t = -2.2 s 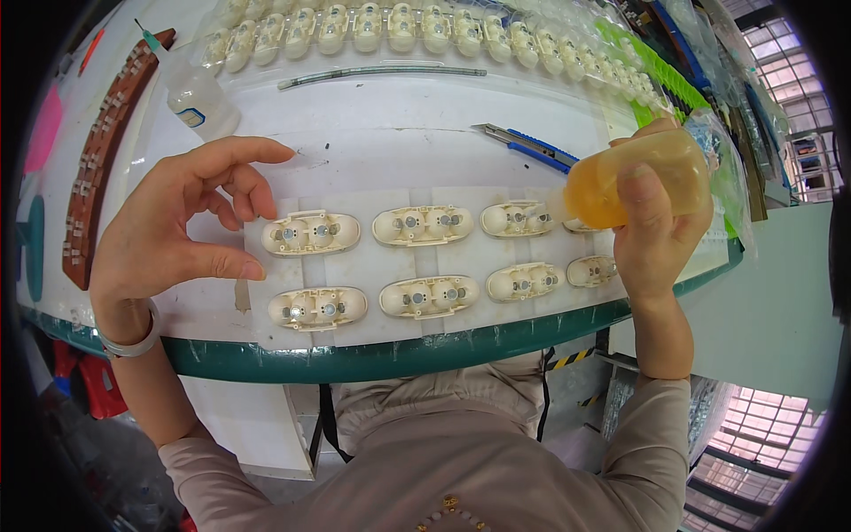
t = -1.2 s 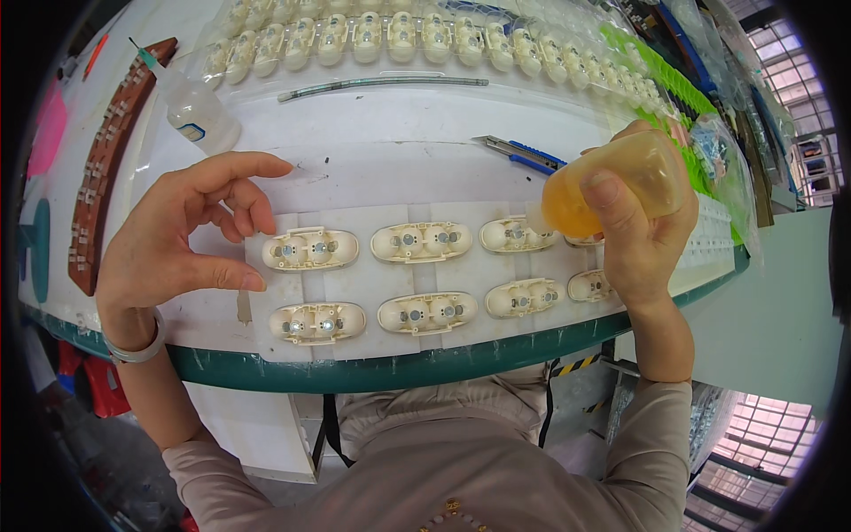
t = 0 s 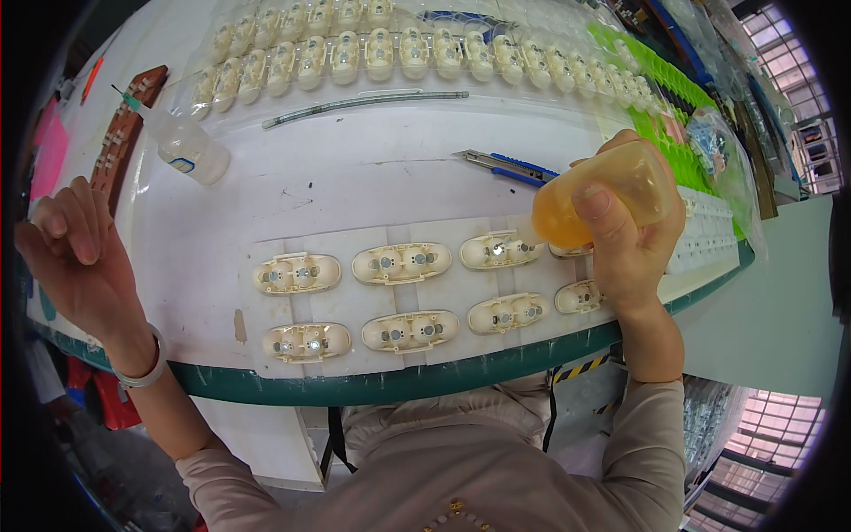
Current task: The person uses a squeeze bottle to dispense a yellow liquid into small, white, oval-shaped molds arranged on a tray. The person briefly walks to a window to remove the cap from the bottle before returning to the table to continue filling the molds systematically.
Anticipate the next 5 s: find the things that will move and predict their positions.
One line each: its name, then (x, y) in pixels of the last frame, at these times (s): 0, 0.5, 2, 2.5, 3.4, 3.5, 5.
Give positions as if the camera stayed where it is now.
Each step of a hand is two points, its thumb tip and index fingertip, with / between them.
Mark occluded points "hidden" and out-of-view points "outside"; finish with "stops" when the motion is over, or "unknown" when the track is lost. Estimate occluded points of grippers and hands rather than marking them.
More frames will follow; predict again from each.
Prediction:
squeeze bottle of yellow liquid: (600, 198) (651, 209) (637, 214) (632, 209) (665, 215) stops
right hand: (561, 198)/(589, 173) (653, 206)/(644, 175) (620, 207)/(634, 188) (611, 200)/(626, 182) (663, 194)/(664, 191) stops

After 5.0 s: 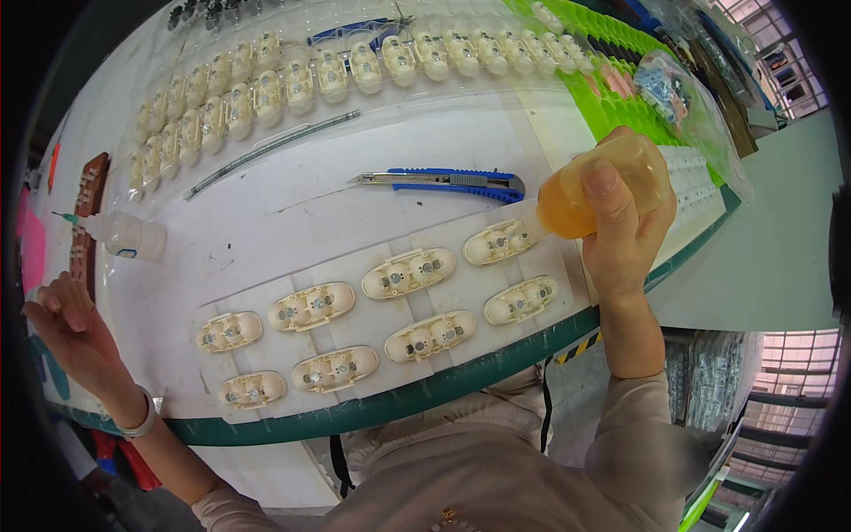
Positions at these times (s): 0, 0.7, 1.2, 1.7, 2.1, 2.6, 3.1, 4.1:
squeeze bottle of yellow liquid: (597, 192) (596, 185) (648, 181) (627, 194) (624, 194) (634, 190) (629, 190) (686, 215)
left hand: (36, 304)/(59, 311) (36, 304)/(58, 312) (36, 302)/(59, 309) (37, 298)/(59, 302) (37, 300)/(59, 308) (37, 298)/(58, 305) (37, 298)/(58, 308) (37, 281)/(61, 287)
right hand: (583, 168)/(585, 161) (576, 165)/(582, 154) (653, 161)/(642, 137) (623, 173)/(624, 147) (616, 174)/(619, 145) (633, 167)/(631, 155) (620, 165)/(623, 153) (721, 229)/(704, 179)

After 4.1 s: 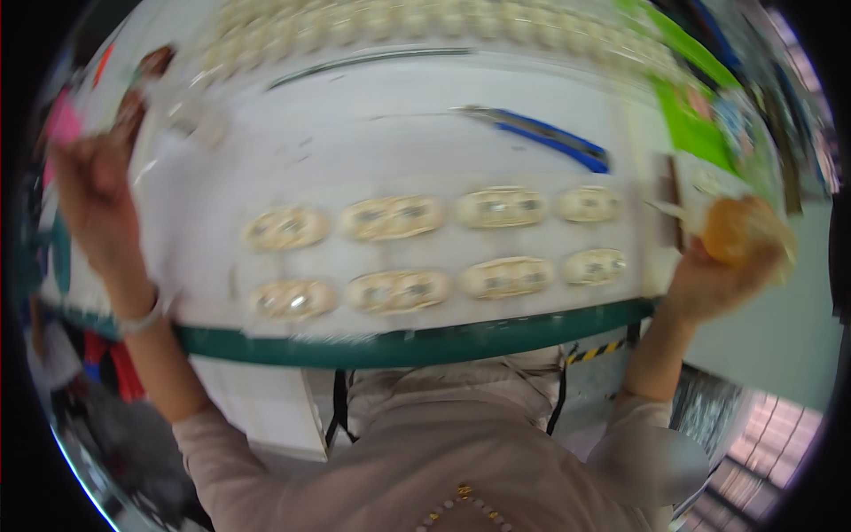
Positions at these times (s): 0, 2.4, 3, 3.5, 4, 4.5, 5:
squeeze bottle of yellow liquid: (742, 234) (340, 268) (351, 251) (373, 276) (372, 271) (406, 283) (411, 271)
right hand: (769, 254)/(761, 210) (309, 274)/(342, 222) (312, 250)/(362, 202) (338, 262)/(382, 232) (333, 258)/(384, 223) (370, 281)/(412, 237) (369, 267)/(414, 227)

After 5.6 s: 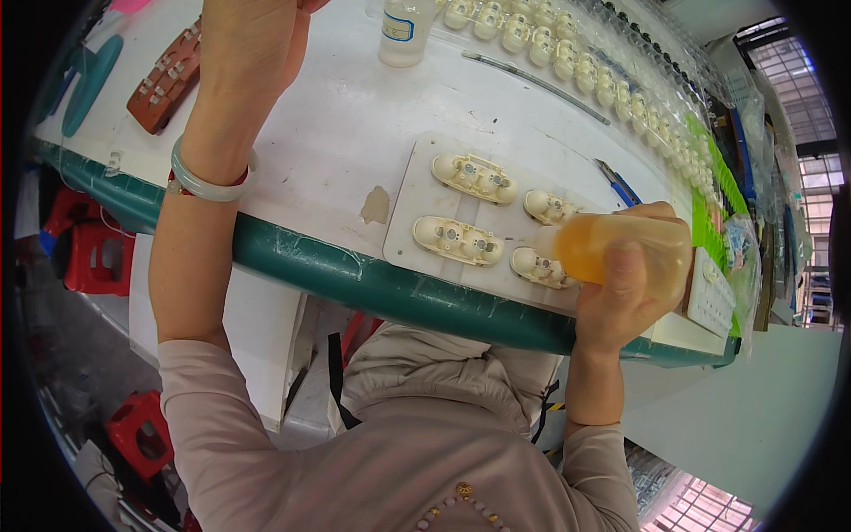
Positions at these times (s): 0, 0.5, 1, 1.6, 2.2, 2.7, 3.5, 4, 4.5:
squeeze bottle of yellow liquid: (618, 251) (645, 273) (639, 266) (654, 267) (643, 261) (664, 265) (656, 273) (674, 283) (661, 281)
right hand: (603, 239)/(627, 224) (639, 258)/(650, 246) (649, 254)/(642, 241) (670, 258)/(653, 244) (638, 247)/(647, 236) (679, 255)/(663, 242) (670, 263)/(657, 251) (686, 273)/(672, 261) (667, 268)/(663, 258)

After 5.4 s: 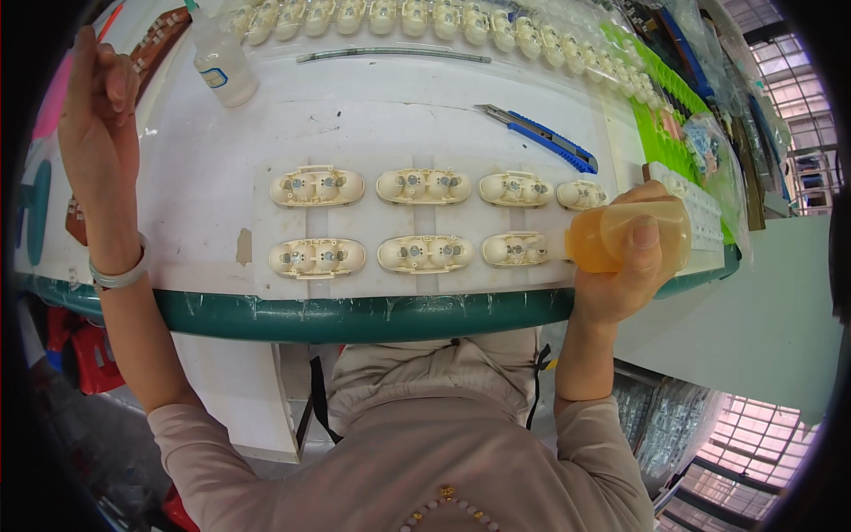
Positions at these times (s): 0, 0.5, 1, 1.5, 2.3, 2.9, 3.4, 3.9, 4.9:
squeeze bottle of yellow liquid: (625, 237) (618, 234) (636, 242) (623, 240) (646, 245) (640, 248) (647, 249) (644, 247) (669, 250)
right hand: (635, 221)/(626, 206) (628, 218)/(622, 211) (652, 232)/(633, 215) (624, 228)/(620, 215) (659, 236)/(645, 223) (649, 235)/(639, 228) (660, 235)/(646, 230) (659, 233)/(645, 229) (686, 236)/(668, 228)

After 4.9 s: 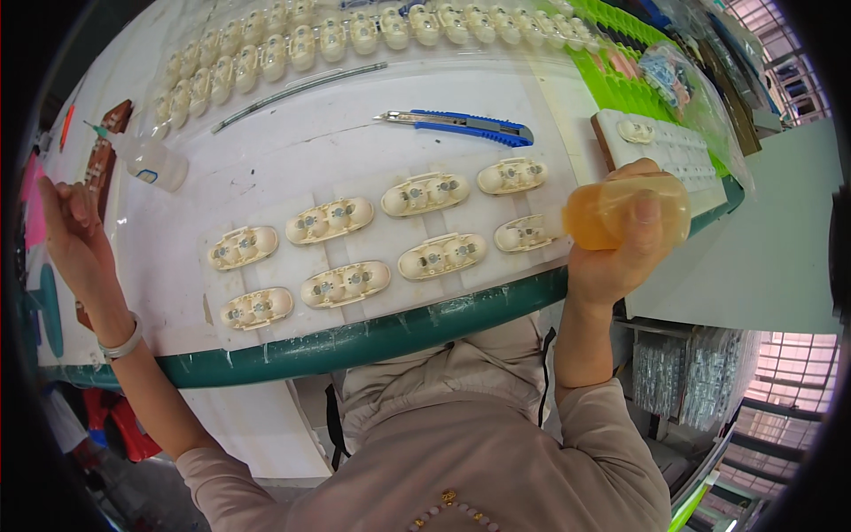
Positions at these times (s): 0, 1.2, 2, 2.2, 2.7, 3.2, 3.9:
squeeze bottle of yellow liquid: (624, 213) (623, 209) (622, 205) (626, 207) (647, 229) stops
right hand: (637, 192)/(620, 185) (632, 188)/(618, 187) (624, 179)/(617, 184) (633, 185)/(624, 187) (661, 213)/(647, 211) (657, 208)/(644, 210) (660, 202)/(646, 207)

